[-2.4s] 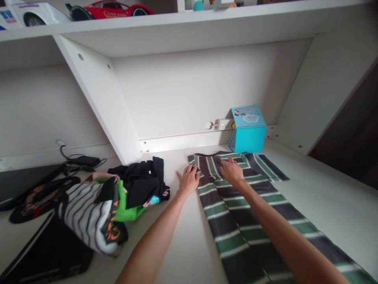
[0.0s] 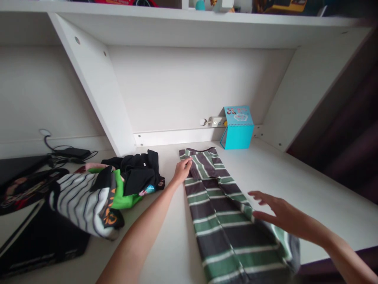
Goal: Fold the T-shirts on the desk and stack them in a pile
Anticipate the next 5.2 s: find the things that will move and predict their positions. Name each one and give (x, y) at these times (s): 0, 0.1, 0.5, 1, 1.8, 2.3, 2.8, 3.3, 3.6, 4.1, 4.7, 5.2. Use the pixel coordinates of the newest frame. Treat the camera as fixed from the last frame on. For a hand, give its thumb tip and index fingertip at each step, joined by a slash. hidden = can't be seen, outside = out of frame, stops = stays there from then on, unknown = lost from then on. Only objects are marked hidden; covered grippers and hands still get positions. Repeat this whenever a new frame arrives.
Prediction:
green and dark grey striped T-shirt: (224, 209) (225, 208) (223, 208) (218, 203) (214, 198) (212, 194) (213, 198) (220, 205) (220, 209) (219, 210) (234, 204) (214, 182)
left hand: (191, 161)/(194, 158) (192, 162)/(195, 160) (194, 164)/(195, 160) (194, 167)/(192, 158) (199, 165)/(191, 157) unknown
right hand: (253, 210)/(247, 194) (267, 224)/(260, 212) outside/(262, 272) (212, 163)/(209, 157) (206, 162)/(208, 154) (206, 159)/(209, 152) (242, 243)/(234, 211) outside/(256, 253) outside/(260, 254) outside/(259, 259) (263, 192)/(254, 184) (224, 154)/(224, 155)

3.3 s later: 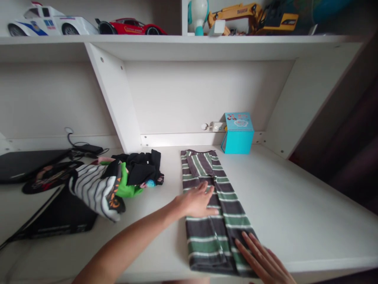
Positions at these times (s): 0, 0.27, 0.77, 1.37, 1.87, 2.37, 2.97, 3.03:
green and dark grey striped T-shirt: (210, 201) (209, 205) (209, 206) (219, 198) (209, 181) (208, 184) (214, 153) (213, 166)
left hand: (218, 211)/(213, 186) (206, 270)/(210, 239) outside/(203, 252) (191, 185)/(192, 189) (190, 157)/(189, 158) (187, 165)/(186, 161) (184, 152)/(189, 148) (181, 163)/(189, 161)
right hand: (248, 280)/(239, 246) (251, 278)/(241, 247) outside/(240, 251) (249, 191)/(243, 184) (221, 157)/(222, 159) (218, 159)/(219, 159) (241, 166)/(242, 159) (236, 186)/(232, 178)

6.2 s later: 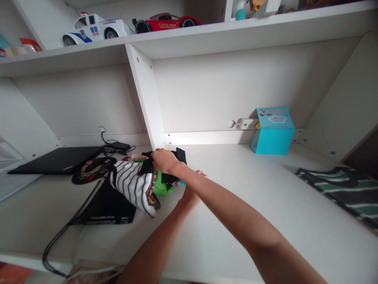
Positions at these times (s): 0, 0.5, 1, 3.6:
white T-shirt with black stripes: (132, 183) (133, 157) (287, 158) (285, 152)
right hand: (154, 162)/(152, 161) (149, 115)/(148, 115) (236, 92)/(232, 94) outside

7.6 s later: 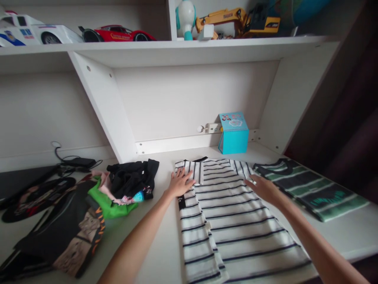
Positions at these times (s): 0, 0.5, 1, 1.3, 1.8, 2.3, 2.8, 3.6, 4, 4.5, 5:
white T-shirt with black stripes: (230, 215) (232, 217) (218, 221) (213, 223) (218, 220) (213, 215) (212, 206) (211, 209) (211, 211) (209, 213) (218, 231)
left hand: (194, 181)/(192, 172) (194, 182)/(193, 173) (193, 181)/(191, 172) (187, 176)/(190, 174) (192, 166)/(190, 169) (189, 172)/(186, 164) (190, 173)/(189, 169) (197, 176)/(189, 165) (195, 174)/(189, 166) outside/(215, 224) (204, 280)/(217, 271)
right hand: (245, 183)/(245, 181) (242, 167)/(244, 167) (197, 174)/(198, 168) (208, 198)/(207, 186) (265, 230)/(270, 231) (226, 184)/(225, 190) (211, 163)/(215, 162) (202, 169)/(205, 163) (229, 241)/(220, 212) (267, 275)/(242, 239) (286, 256)/(269, 239)

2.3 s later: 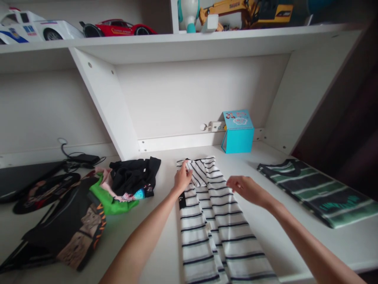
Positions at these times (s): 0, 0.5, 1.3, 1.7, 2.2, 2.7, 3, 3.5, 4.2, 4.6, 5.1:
white T-shirt with black stripes: (214, 215) (213, 205) (212, 208) (211, 211) (210, 213) (217, 233) (213, 203) (212, 203) (222, 184) (216, 201) (214, 209)
left hand: (190, 170)/(188, 162) (191, 172)/(191, 167) (199, 175)/(191, 163) (197, 173)/(191, 164) outside/(215, 225) outside/(216, 275) (190, 183)/(189, 182) (185, 185)/(185, 178) (177, 172)/(186, 169) (211, 222)/(218, 216) (182, 191)/(183, 182)
right hand: (228, 184)/(227, 190) (214, 162)/(217, 161) (204, 168)/(207, 161) (229, 242)/(221, 212) (268, 279)/(244, 242) (290, 263)/(271, 243) (218, 177)/(223, 180) (222, 177)/(224, 174) (235, 225)/(227, 214) (240, 202)/(231, 194) (239, 203)/(239, 198)

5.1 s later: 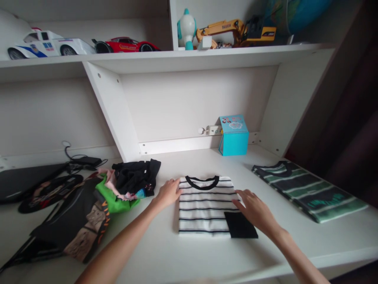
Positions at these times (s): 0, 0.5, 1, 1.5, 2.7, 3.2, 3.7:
white T-shirt with black stripes: (211, 207) (211, 207) (227, 211) (240, 214) hidden (286, 182) (286, 182)
left hand: (182, 190)/(182, 183) (189, 199)/(187, 188) (207, 208)/(203, 195) (221, 210)/(214, 195) (288, 203)/(278, 188) (164, 169)/(165, 166) (132, 178)/(131, 176)
right hand: (234, 201)/(234, 197) (232, 202)/(231, 197) (245, 195)/(241, 196) (263, 201)/(252, 199) unknown

